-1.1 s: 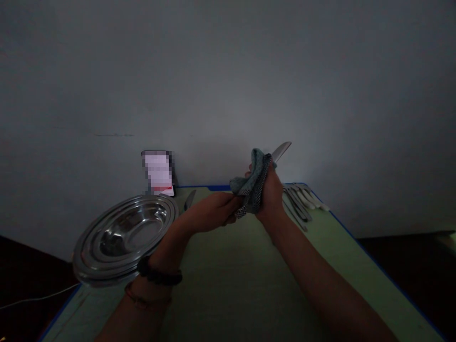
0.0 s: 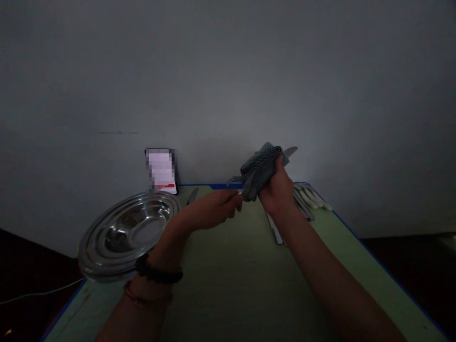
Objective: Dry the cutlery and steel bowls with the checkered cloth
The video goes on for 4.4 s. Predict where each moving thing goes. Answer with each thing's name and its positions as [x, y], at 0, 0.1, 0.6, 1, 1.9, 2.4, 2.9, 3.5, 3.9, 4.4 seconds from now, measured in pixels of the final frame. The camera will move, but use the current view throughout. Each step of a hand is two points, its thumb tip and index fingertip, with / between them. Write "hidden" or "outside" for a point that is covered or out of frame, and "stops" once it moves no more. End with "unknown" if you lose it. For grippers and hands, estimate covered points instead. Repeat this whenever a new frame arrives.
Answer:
green checkered cloth: [261, 169] [265, 167] [252, 169] [250, 170] [253, 167] [255, 168] [251, 166] [253, 176] [252, 178] [256, 178]
steel table knife: [262, 174] [262, 177] [257, 173] [257, 174] [259, 166] [260, 170] [260, 172] [256, 183] stops
left hand: [245, 198]/[238, 212] [250, 206]/[236, 212] [245, 196]/[231, 201] [241, 197]/[238, 200] [245, 196]/[242, 186] [245, 198]/[243, 196] [240, 190]/[241, 202] [246, 203]/[241, 219] [247, 205]/[241, 224] [249, 209]/[242, 218]
right hand: [280, 153]/[266, 152] [285, 152]/[272, 151] [263, 159]/[261, 155] [261, 158]/[254, 155] [267, 155]/[259, 150] [269, 154]/[263, 151] [260, 154]/[254, 154] [264, 157]/[254, 156] [263, 156]/[255, 158] [266, 155]/[258, 160]

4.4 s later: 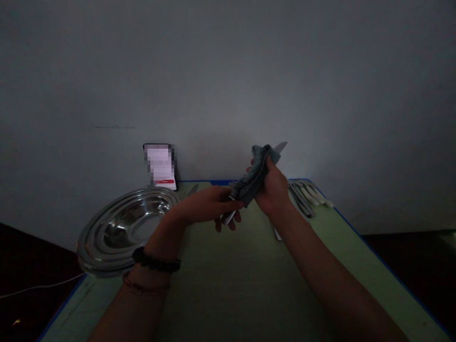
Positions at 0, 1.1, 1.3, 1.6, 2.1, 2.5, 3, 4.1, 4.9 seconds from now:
green checkered cloth: [255, 175] [265, 178] [267, 178] [270, 180] [272, 180] [267, 180] [263, 179] [266, 170] [262, 156]
steel table knife: [255, 183] [256, 190] [256, 193] [256, 193] [257, 195] [252, 198] [251, 199] [255, 187] [262, 163]
left hand: [247, 206]/[241, 215] [244, 226]/[244, 233] [245, 228]/[245, 232] [244, 230]/[247, 228] [249, 229]/[250, 232] [249, 236]/[239, 238] [253, 237]/[241, 238] [248, 214]/[240, 219] [239, 198]/[247, 195]
right hand: [267, 151]/[257, 156] [272, 152]/[268, 166] [275, 151]/[270, 167] [278, 153]/[273, 163] [278, 153]/[274, 160] [276, 155]/[270, 165] [270, 152]/[264, 165] [277, 150]/[269, 155] [259, 150]/[255, 152]

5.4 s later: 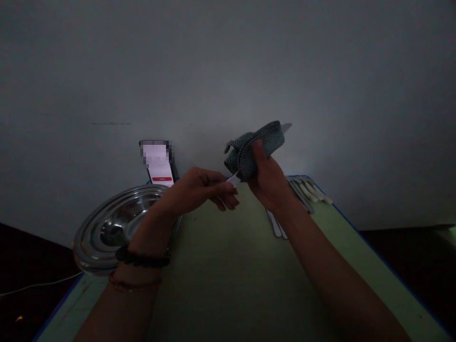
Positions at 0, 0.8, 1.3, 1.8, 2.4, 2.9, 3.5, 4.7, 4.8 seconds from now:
green checkered cloth: [254, 149] [250, 146] [256, 150] [246, 154] [262, 154] [249, 152] [255, 146] [229, 160] [226, 164]
steel table knife: [256, 159] [255, 149] [253, 164] [246, 167] [248, 173] [236, 168] [231, 164] [225, 167] [223, 170]
left hand: [236, 189]/[236, 199] [238, 185]/[236, 196] [240, 194]/[240, 205] [236, 192]/[231, 204] [235, 190]/[229, 203] [227, 183]/[222, 200] [209, 180]/[213, 188] unknown
right hand: [257, 143]/[244, 146] [227, 165]/[234, 157] [239, 154]/[237, 153] [242, 154]/[236, 160] [268, 144]/[255, 148] [268, 135]/[246, 139] [268, 134]/[260, 129] [244, 145]/[234, 146] [238, 149]/[230, 150]

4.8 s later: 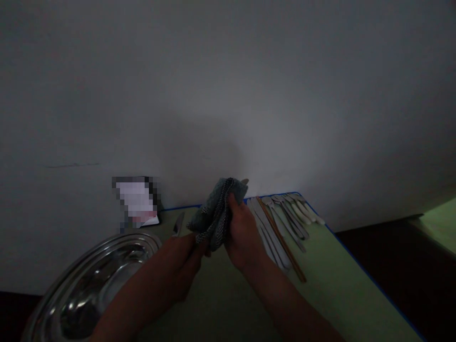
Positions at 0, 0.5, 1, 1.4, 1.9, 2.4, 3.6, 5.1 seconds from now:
green checkered cloth: [217, 211] [256, 202] [229, 211] [245, 212] [269, 203] [258, 206] [232, 212] [255, 205]
steel table knife: [214, 219] [233, 226] [229, 218] [230, 227] [243, 223] [236, 227] [225, 226] [243, 241]
left hand: [206, 242]/[207, 259] [218, 250]/[213, 262] [219, 250]/[219, 256] [218, 256]/[213, 267] [215, 263]/[211, 277] [217, 263]/[214, 273] [217, 255]/[214, 266] [233, 335]/[235, 317]
right hand: [229, 193]/[221, 192] [279, 176]/[270, 183] [247, 181]/[237, 186] [262, 180]/[257, 190] [284, 179]/[283, 187] [273, 178]/[270, 188] [245, 182]/[235, 187] [256, 182]/[259, 183]

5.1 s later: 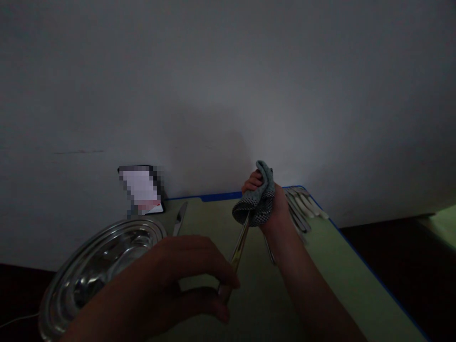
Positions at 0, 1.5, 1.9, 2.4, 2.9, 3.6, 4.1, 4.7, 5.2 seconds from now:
green checkered cloth: [259, 197] [230, 190] [225, 188] [231, 193] [230, 196] [259, 194] [231, 208] [263, 201] [243, 211]
steel table knife: [245, 230] [241, 189] [235, 184] [230, 205] [227, 215] [233, 217] [224, 216] [242, 215] [232, 216]
left hand: [234, 316]/[236, 300] [222, 225]/[210, 236] [207, 210]/[199, 233] [217, 237]/[208, 246] [215, 256]/[214, 263] [207, 253]/[207, 256] [212, 247]/[214, 247] [216, 239]/[213, 255] [213, 240]/[210, 253]
right hand: [260, 174]/[263, 174] [238, 183]/[243, 174] [229, 180]/[230, 172] [250, 171]/[243, 169] [244, 177]/[242, 174] [276, 168]/[269, 180] [251, 177]/[239, 188] [284, 171]/[276, 186] [271, 176]/[252, 197]

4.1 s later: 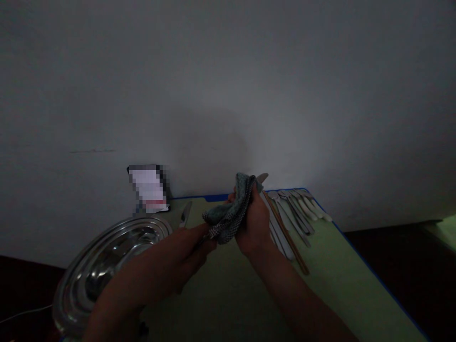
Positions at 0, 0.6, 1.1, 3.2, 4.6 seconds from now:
green checkered cloth: [234, 208] [265, 203] [246, 211] [216, 194] [259, 184]
steel table knife: [227, 216] [244, 215] [235, 216] [216, 196] [239, 219]
left hand: [215, 246]/[216, 246] [218, 238]/[216, 254] [216, 239]/[213, 251] [201, 208]/[200, 217] [217, 233]/[221, 209]
right hand: [254, 178]/[241, 189] [287, 173]/[278, 188] [273, 178]/[254, 198] [227, 192]/[222, 189] [273, 164]/[265, 163]

